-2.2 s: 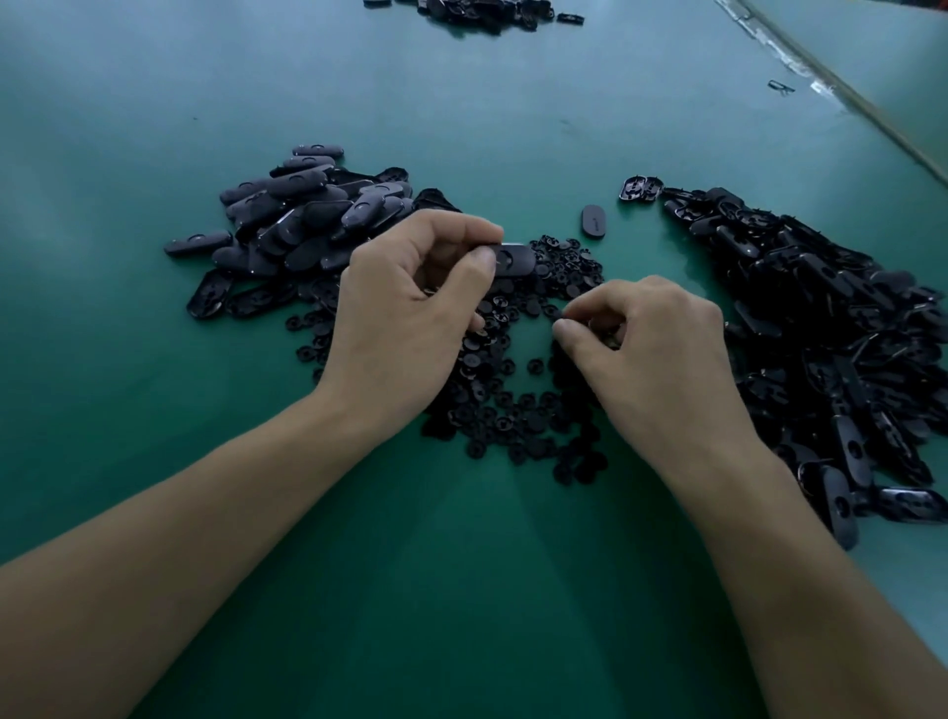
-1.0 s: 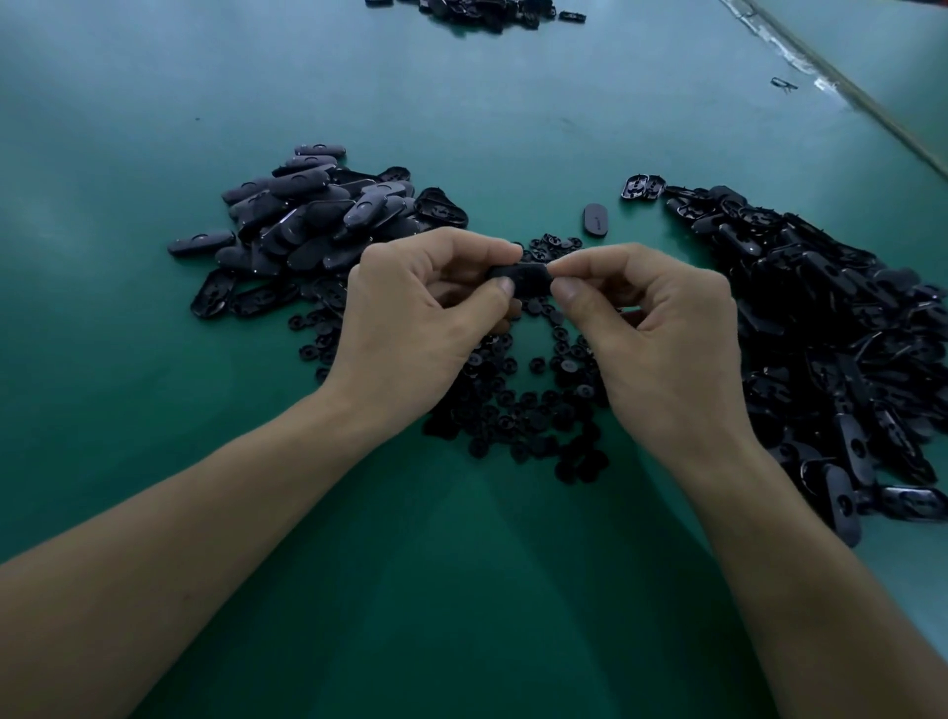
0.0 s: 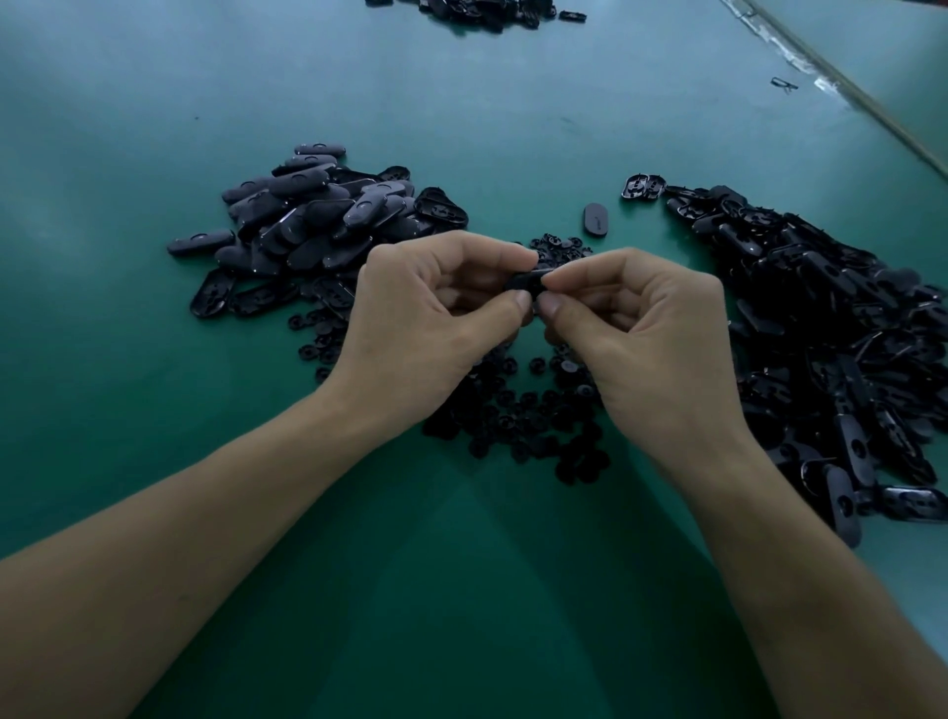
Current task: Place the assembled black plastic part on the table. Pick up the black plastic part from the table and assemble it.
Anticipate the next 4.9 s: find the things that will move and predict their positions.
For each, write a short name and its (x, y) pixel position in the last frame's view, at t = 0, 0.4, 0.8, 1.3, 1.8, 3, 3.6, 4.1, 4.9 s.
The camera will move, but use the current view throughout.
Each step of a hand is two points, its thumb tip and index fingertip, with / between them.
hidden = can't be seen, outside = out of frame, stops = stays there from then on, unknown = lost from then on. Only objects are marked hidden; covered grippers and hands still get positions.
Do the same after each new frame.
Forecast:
black oval plastic shell: (527, 282) (526, 290) (522, 285) (521, 280) (523, 285) (378, 205) (360, 221) stops
left hand: (528, 299)/(536, 261) (527, 305)/(545, 270) (534, 295)/(534, 268) (523, 289)/(533, 261) (528, 299)/(533, 263) (427, 230)/(375, 173) (466, 257)/(479, 236) (543, 296)/(535, 258) (523, 273)/(525, 255)
right hand: (532, 297)/(540, 283) (534, 299)/(538, 291) (537, 291)/(533, 270) (535, 294)/(528, 256) (532, 294)/(539, 284) (673, 343)/(644, 292) (684, 330)/(649, 291) (566, 282)/(597, 234) (547, 293)/(549, 262)

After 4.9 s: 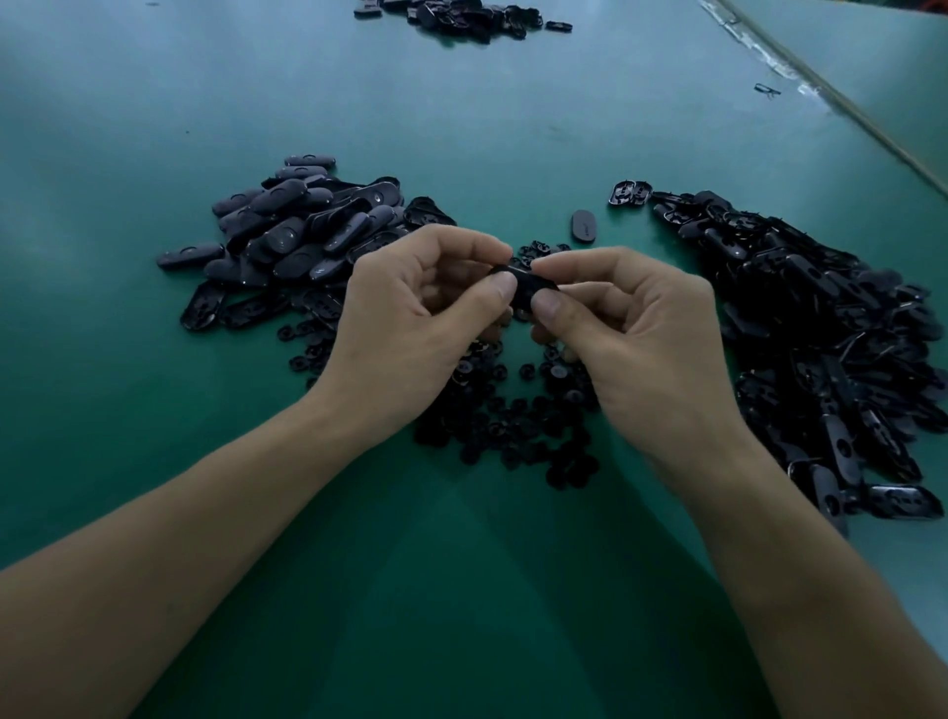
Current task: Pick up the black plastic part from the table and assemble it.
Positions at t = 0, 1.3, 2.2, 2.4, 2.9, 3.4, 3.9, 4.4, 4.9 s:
black oval plastic shell: (524, 286) (505, 278) (507, 283) (517, 290) (520, 294) (519, 303) (513, 296) (510, 287) (518, 287)
small round black button: hidden (555, 350) (549, 291) (548, 287) hidden hidden hidden hidden hidden
left hand: (509, 281)/(510, 263) (481, 275)/(491, 262) (485, 286)/(495, 264) (499, 299)/(506, 273) (515, 308)/(521, 278) (519, 315)/(531, 286) (519, 306)/(523, 280) (520, 296)/(520, 274) (520, 296)/(515, 272)
right hand: (532, 299)/(533, 269) (546, 353)/(567, 365) (556, 295)/(555, 283) (549, 293)/(545, 276) (524, 307)/(530, 299) (528, 306)/(526, 299) (532, 307)/(539, 300) (525, 314)/(529, 310) (531, 302)/(523, 271)

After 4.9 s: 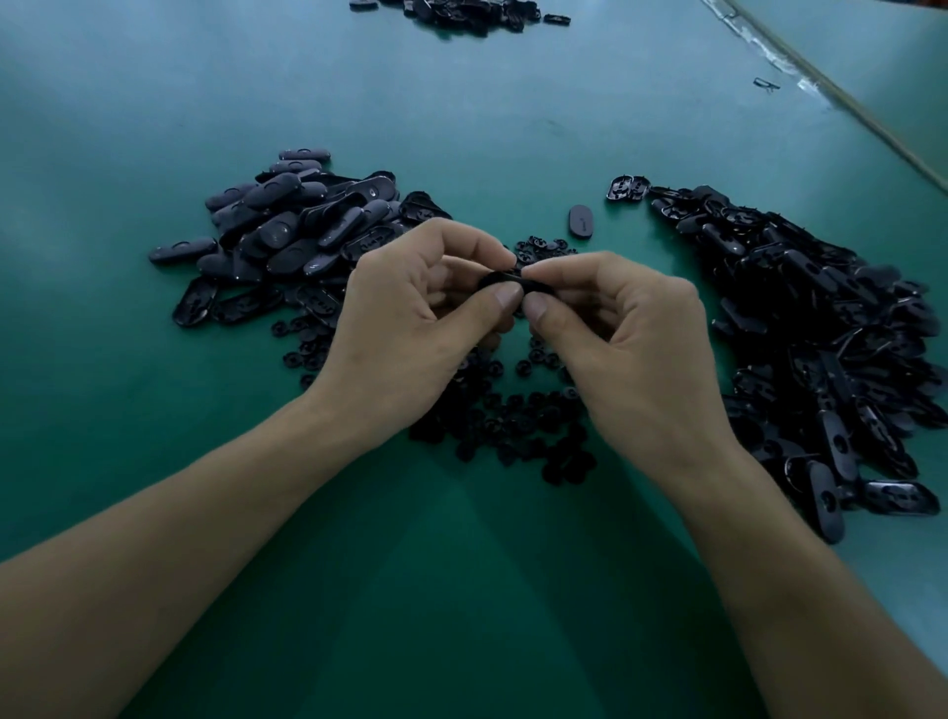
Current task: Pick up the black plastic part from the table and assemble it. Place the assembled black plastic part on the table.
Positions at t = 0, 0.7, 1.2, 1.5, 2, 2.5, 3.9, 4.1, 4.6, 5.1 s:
black oval plastic shell: hidden hidden hidden hidden hidden (611, 319) (505, 275) (504, 276) (516, 293) (508, 297)
small round black button: hidden hidden hidden hidden hidden hidden (528, 346) (538, 326) (541, 283) hidden
left hand: (515, 292)/(510, 268) (522, 301)/(530, 267) (515, 301)/(511, 267) (489, 275)/(494, 260) (426, 239)/(338, 178) (446, 247)/(408, 166) (488, 278)/(495, 255) (488, 280)/(493, 258) (504, 297)/(514, 270) (514, 306)/(524, 282)
right hand: (527, 299)/(518, 267) (530, 303)/(528, 299) (526, 301)/(522, 288) (565, 275)/(557, 273) (639, 324)/(640, 304) (613, 274)/(601, 261) (528, 344)/(519, 337) (539, 327)/(527, 319) (536, 288)/(545, 275) (509, 316)/(521, 280)

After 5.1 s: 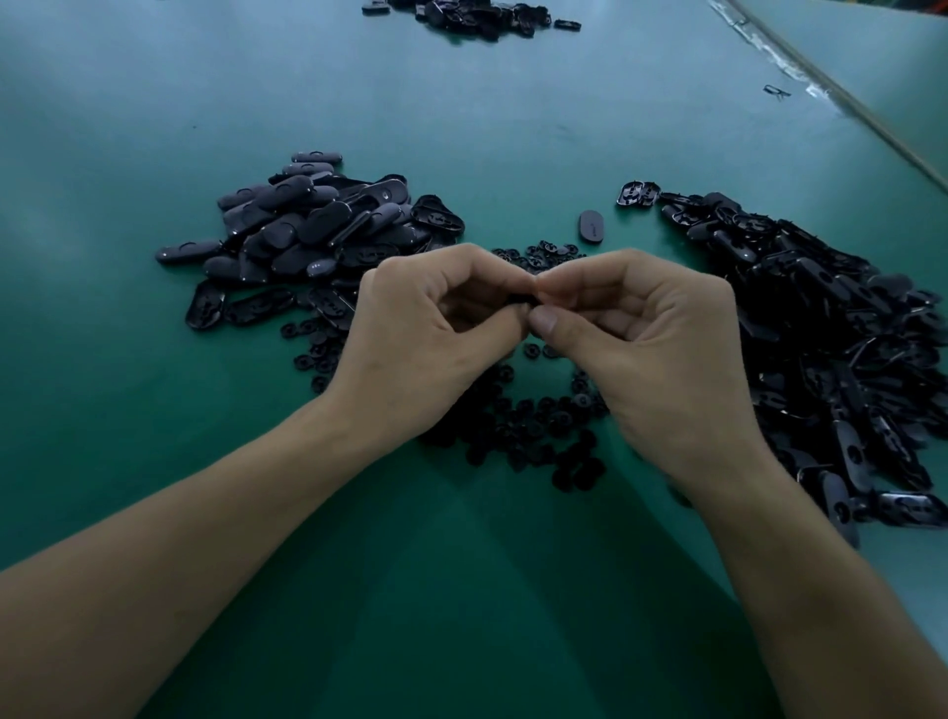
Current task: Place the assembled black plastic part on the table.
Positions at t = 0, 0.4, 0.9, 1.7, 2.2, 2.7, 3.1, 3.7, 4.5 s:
black oval plastic shell: (524, 301) (533, 295) (536, 297) (524, 302) (528, 295) (528, 302) (527, 306) (526, 300) (380, 188)
left hand: (529, 310)/(541, 285) (522, 302)/(534, 279) (524, 310)/(541, 280) (532, 309)/(529, 287) (521, 304)/(532, 275) (529, 319)/(534, 284) (532, 325)/(529, 288) (528, 312)/(528, 292) (384, 195)/(375, 173)
right hand: (525, 319)/(539, 284) (545, 301)/(550, 279) (541, 309)/(582, 302) (547, 307)/(553, 322) (536, 303)/(531, 265) (536, 314)/(538, 299) (540, 315)/(542, 312) (543, 308)/(538, 285) (552, 301)/(544, 275)

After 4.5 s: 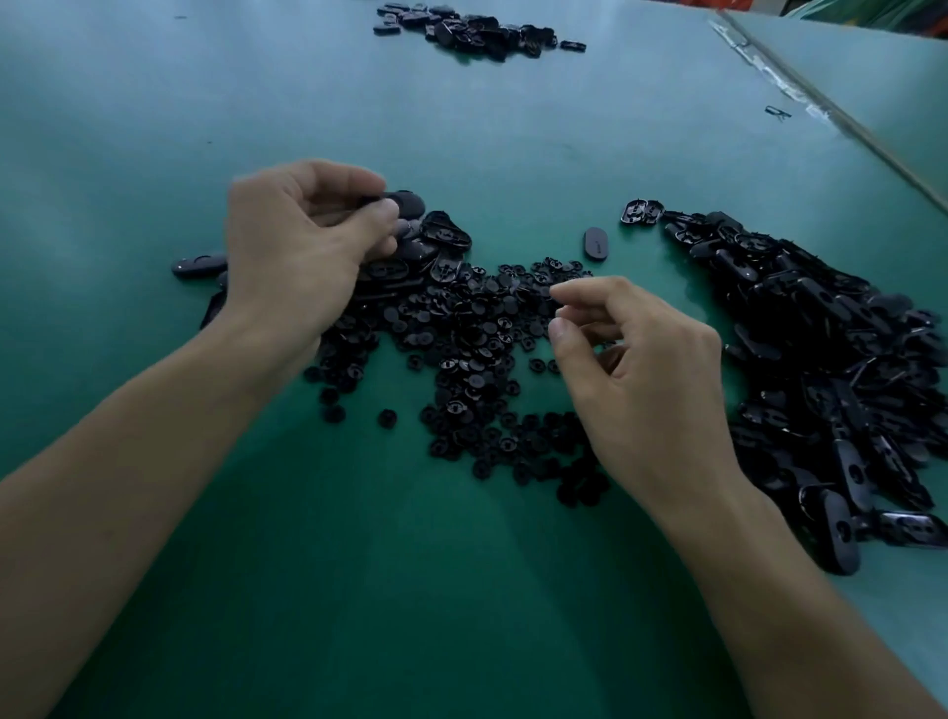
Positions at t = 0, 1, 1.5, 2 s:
black oval plastic shell: (391, 205) (459, 204) (408, 189) (354, 233)
left hand: (395, 211)/(387, 191) (467, 228)/(464, 194) (405, 192)/(404, 174) (354, 214)/(336, 224)
right hand: (557, 316)/(550, 290) (424, 393)/(484, 363) (514, 354)/(511, 336) (505, 350)/(499, 353)

